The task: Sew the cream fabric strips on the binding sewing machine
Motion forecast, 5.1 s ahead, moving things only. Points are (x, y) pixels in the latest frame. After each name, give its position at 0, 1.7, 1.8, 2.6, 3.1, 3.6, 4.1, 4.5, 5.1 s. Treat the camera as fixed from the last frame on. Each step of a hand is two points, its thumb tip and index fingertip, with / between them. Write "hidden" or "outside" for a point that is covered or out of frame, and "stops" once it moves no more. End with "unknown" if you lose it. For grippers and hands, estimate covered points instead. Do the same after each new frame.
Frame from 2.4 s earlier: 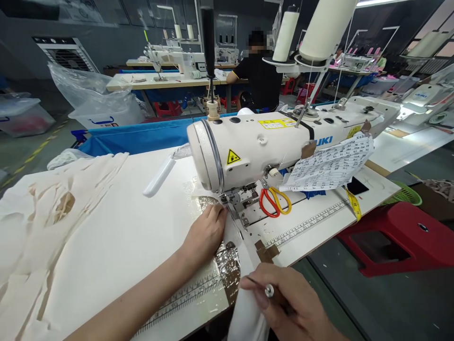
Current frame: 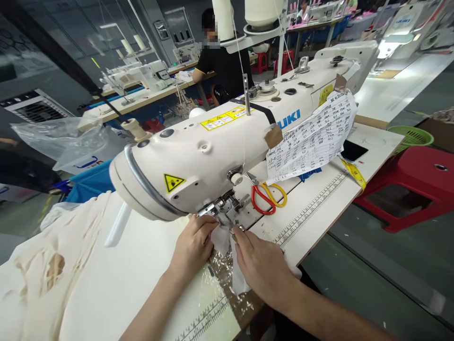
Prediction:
wooden-handled awl: (235, 230) hidden (280, 293) (253, 266) (243, 257) (236, 257) (217, 283) (234, 277) (232, 240)
sheer cream fabric strip: (228, 248) (254, 285) (253, 284) (238, 283) (231, 276) (226, 273) (218, 283) (222, 269) (218, 254)
left hand: (211, 229)/(218, 227) (208, 241)/(219, 224) (207, 238)/(219, 223) (209, 238)/(220, 230) (208, 240)/(218, 231) (212, 240)/(218, 225) (217, 228)/(218, 228) (207, 227)/(214, 225) (206, 221)/(214, 223)

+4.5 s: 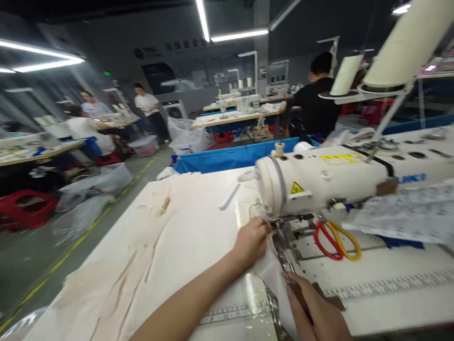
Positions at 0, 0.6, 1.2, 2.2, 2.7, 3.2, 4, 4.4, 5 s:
wooden-handled awl: (294, 286) (292, 256) (289, 253) (289, 255) (290, 257) (316, 319) (310, 297) (305, 287) (294, 273)
sheer cream fabric strip: (275, 275) (275, 260) (274, 259) (273, 260) (274, 265) (289, 295) (293, 290) (293, 284) (286, 269)
left hand: (266, 232)/(271, 234) (270, 227)/(273, 232) (270, 227)/(272, 233) (261, 234)/(268, 231) (269, 237)/(269, 239) (272, 246)/(280, 239) (275, 257)/(281, 238) (276, 263)/(283, 242) (275, 257)/(281, 239)
right hand: (292, 289)/(284, 270) (298, 262)/(288, 250) (295, 259)/(286, 248) unknown

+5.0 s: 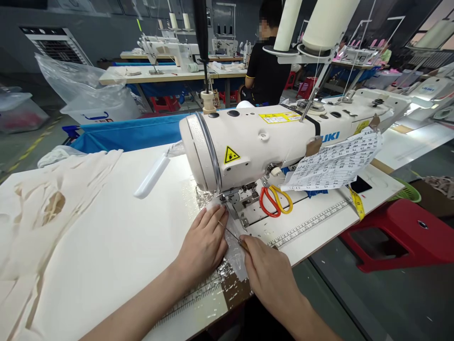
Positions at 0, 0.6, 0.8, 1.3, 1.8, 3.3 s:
wooden-handled awl: (241, 242) (242, 247) (244, 250) (268, 253) (268, 252) hidden
sheer cream fabric strip: (234, 242) (227, 242) (232, 235) (237, 234) (235, 230) (203, 191)
left hand: (224, 233)/(230, 213) (219, 223)/(223, 210) (230, 236)/(232, 219) (230, 236)/(232, 218) (230, 239)/(233, 219) (220, 224)/(227, 210)
right hand: (251, 251)/(238, 242) (245, 255)/(234, 242) (247, 258)/(235, 247) (264, 252)/(259, 257) (264, 254)/(257, 258) (232, 240)/(226, 228)

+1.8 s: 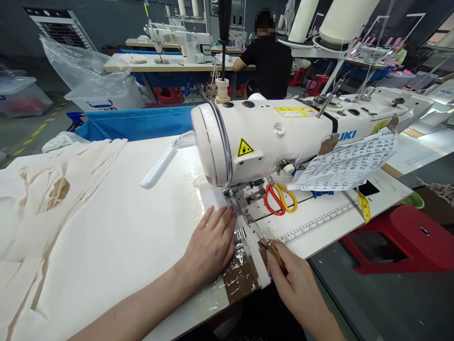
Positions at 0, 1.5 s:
sheer cream fabric strip: (240, 225) (208, 184)
left hand: (234, 234)/(237, 215) (224, 219)/(231, 205)
right hand: (269, 251)/(261, 255) (236, 236)/(230, 223)

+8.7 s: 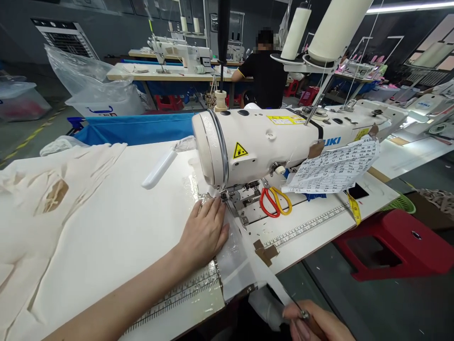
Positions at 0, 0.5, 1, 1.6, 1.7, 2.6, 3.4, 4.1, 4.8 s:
wooden-handled awl: hidden hidden hidden (269, 266) (267, 263) (263, 278) (253, 268) (239, 286) (242, 222)
sheer cream fabric strip: (240, 265) (239, 255) (242, 245) (244, 246) (243, 246) (237, 250) (236, 244) (227, 253) (234, 232)
left hand: (227, 222)/(225, 204) (228, 229)/(230, 212) (228, 230)/(230, 213) (228, 228)/(229, 211) (228, 227)/(228, 211) (220, 220)/(224, 205) (223, 228)/(230, 212) (217, 210)/(223, 209) (222, 204)/(222, 207)

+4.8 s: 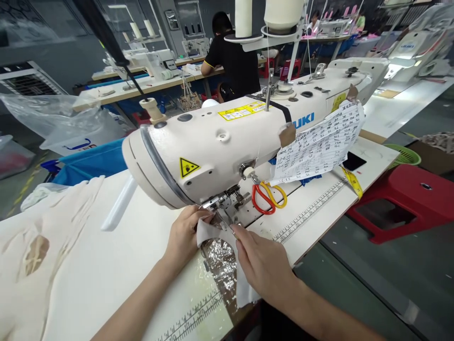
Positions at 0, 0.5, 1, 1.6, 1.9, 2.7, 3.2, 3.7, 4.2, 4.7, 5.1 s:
wooden-handled awl: (233, 230) hidden hidden (237, 244) (262, 321) (276, 304) (274, 291) (261, 273) (250, 260) (242, 249) (237, 249)
sheer cream fabric strip: (228, 242) (226, 239) (224, 241) (223, 242) (236, 270) (252, 280) (251, 284) (244, 285) (235, 281) (231, 275) (223, 267)
left hand: (209, 216)/(212, 217) (208, 216)/(211, 215) (209, 215)/(208, 215) (209, 223)/(215, 220) (209, 228)/(218, 218) (206, 234)/(219, 218) (206, 231)/(218, 218) (204, 229)/(220, 219) (206, 228)/(219, 219) (208, 232)/(219, 223) (208, 230)/(216, 217)
right hand: (240, 241)/(231, 225) (234, 238)/(226, 227) (233, 238)/(225, 225) (242, 250)/(235, 242) (274, 324)/(251, 313) (272, 307)/(258, 300) (263, 298)/(254, 289) (255, 278)/(245, 271) (245, 262)/(235, 259) (238, 252)/(230, 250) (235, 252)/(225, 246)

